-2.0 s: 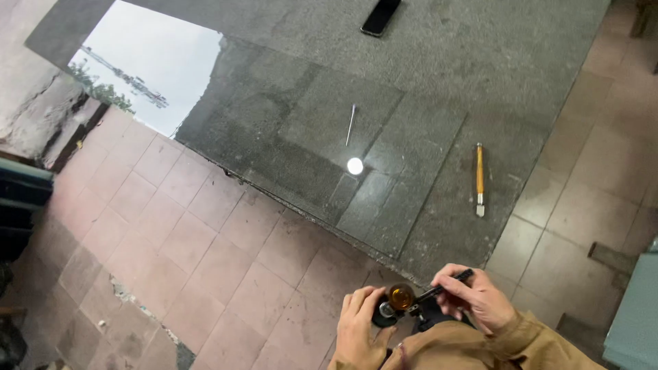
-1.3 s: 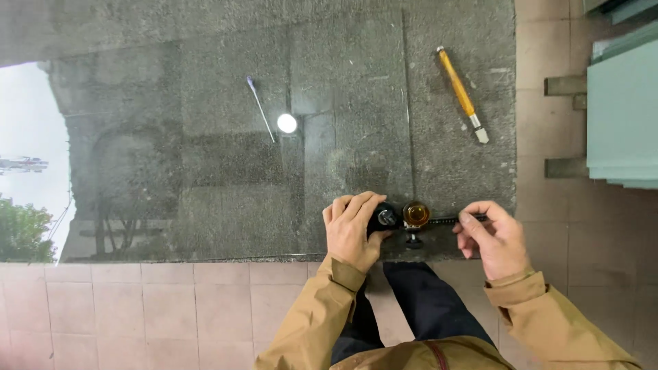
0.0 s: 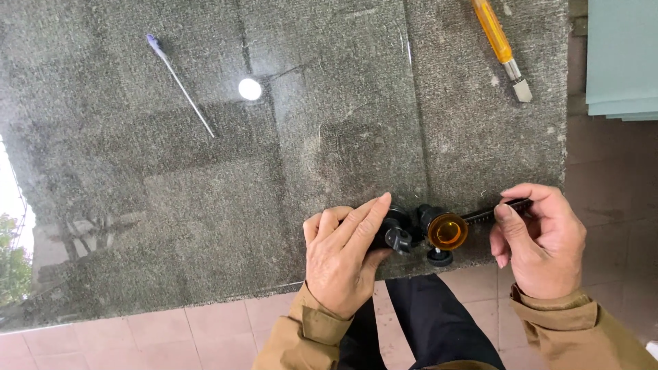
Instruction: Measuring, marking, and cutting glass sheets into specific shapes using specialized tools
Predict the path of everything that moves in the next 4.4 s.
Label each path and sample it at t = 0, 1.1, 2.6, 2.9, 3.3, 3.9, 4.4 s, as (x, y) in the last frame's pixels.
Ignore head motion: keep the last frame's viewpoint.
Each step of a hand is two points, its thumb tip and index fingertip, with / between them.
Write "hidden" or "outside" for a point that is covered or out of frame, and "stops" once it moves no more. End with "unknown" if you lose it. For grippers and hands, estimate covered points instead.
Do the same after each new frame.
black circle glass cutter with amber knob: (443, 230) (438, 197) (445, 234) (400, 231) (415, 235) (424, 232) (432, 229)
thin swab with purple tip: (181, 85) (181, 85) (181, 85) (181, 85) (181, 85) (181, 85) (257, 83)
left hand: (391, 246)/(386, 198) (382, 240)/(370, 207) (397, 242)/(391, 202) (397, 250)/(390, 202) (398, 253)/(394, 207) (146, 179)/(64, 172) (153, 178)/(61, 171)
right hand: (501, 204)/(506, 198) (452, 117)/(460, 101) (483, 231)/(496, 222) (388, 260)/(398, 231) (385, 232)/(417, 239) (218, 131)/(244, 113) (307, 106)/(295, 90)

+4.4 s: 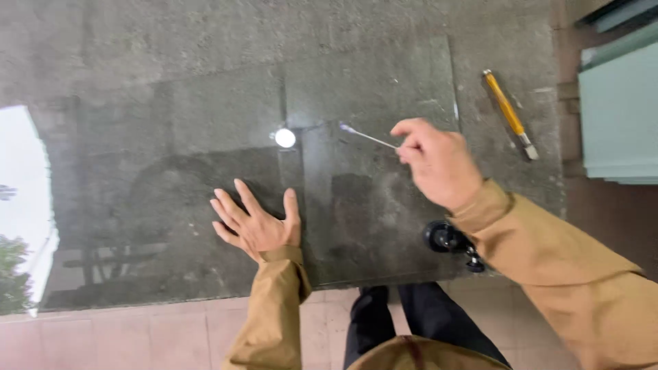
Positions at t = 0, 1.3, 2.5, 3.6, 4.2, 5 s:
thin swab with purple tip: (372, 139) (461, 220) (465, 263) (431, 284) (498, 201) (452, 124)
right hand: (401, 154)/(396, 144) (501, 209)/(490, 210) (475, 291)/(471, 286) (447, 310)/(445, 307) (532, 213)/(530, 217) (527, 181)/(528, 177)

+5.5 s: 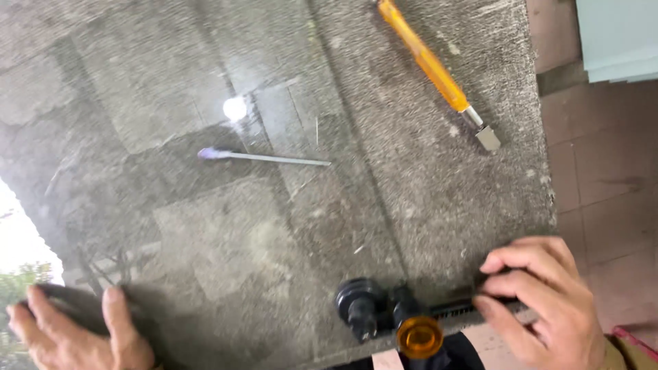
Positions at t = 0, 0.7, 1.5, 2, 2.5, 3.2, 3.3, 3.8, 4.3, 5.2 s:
black circle glass cutter with amber knob: (413, 324) (370, 274) (416, 280) (449, 284) (395, 321) (406, 293) (403, 269) (466, 211) (481, 234) (467, 287)
left hand: (110, 289)/(28, 290) (117, 296)/(57, 295) (314, 158)/(277, 148) (180, 257)/(108, 252) (174, 262)/(105, 251) (178, 255)/(107, 248) (179, 256)/(106, 248) (183, 251)/(106, 248) (178, 252)/(103, 249) (221, 261)/(140, 244)
right hand: (476, 295)/(488, 292) (425, 255)/(417, 265) unknown

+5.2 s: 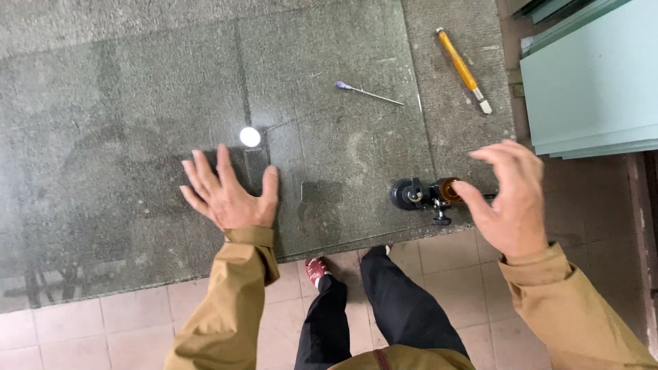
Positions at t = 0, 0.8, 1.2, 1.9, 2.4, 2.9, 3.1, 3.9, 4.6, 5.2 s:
black circle glass cutter with amber knob: (441, 194) (421, 195) (378, 95) outside outside stops
yellow-handled pen glass cutter: (464, 71) (464, 71) (471, 77) (461, 84) (465, 79) (472, 206) (467, 237) (478, 221) (489, 94) (428, 19)
left hand: (281, 175)/(232, 151) (427, 204)/(415, 196) (378, 127)/(365, 109) outside (332, 97)/(322, 101) (263, 136)/(223, 127) (271, 172)/(226, 167) (268, 166)/(223, 161) (256, 137)/(207, 130) (254, 130)/(204, 122)
right hand: (458, 188)/(477, 161) (409, 211)/(421, 194) (489, 103)/(498, 100) (465, 86)/(479, 85) (471, 79)/(479, 85) (480, 205)/(484, 201) (471, 243)/(473, 233) (482, 234)/(486, 226) (452, 83)/(445, 76) outside/(389, 1)

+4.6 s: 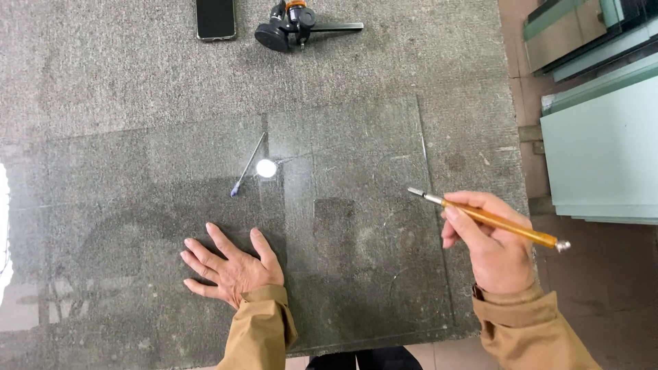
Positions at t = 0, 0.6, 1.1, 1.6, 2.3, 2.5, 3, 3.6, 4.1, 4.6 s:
yellow-handled pen glass cutter: (489, 219) (423, 123) (411, 102) (399, 113) (393, 105) (393, 104) (393, 107) (395, 123) (399, 147) (402, 176)
right hand: (450, 212)/(444, 202) (395, 114)/(391, 118) (385, 103)/(383, 99) (375, 110)/(371, 108) (373, 94)/(378, 102) (372, 92)/(377, 102) (373, 99)/(379, 106) (379, 113)/(383, 116) (385, 136)/(389, 140) (388, 163)/(393, 169)

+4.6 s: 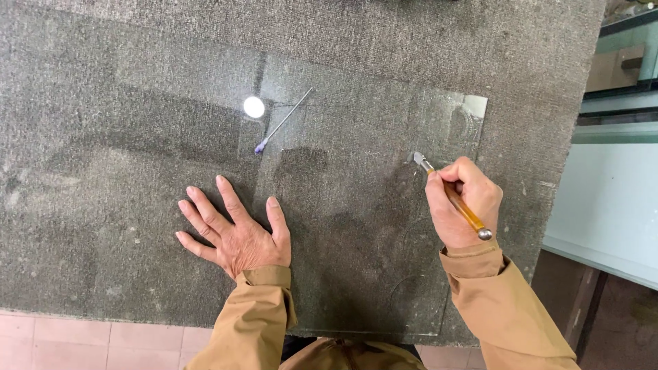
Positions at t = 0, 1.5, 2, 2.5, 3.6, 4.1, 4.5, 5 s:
yellow-handled pen glass cutter: (452, 195) (438, 278) (435, 297) (430, 319) outside outside outside outside
long clear glass sheet: (234, 175) (234, 175) (234, 175) (234, 175) (234, 175) (234, 175) (212, 192) (238, 208)
left hand: (271, 202)/(219, 179) (269, 202)/(216, 183) (269, 203)/(216, 184) (270, 203)/(218, 186) (271, 204)/(217, 190) (314, 215)/(280, 186) (390, 97)/(388, 74) (414, 120)/(389, 112)
right hand: (439, 174)/(443, 183) (424, 253)/(428, 263) (421, 271)/(424, 284) (418, 290)/(422, 304) (404, 350)/(411, 368) outside unknown

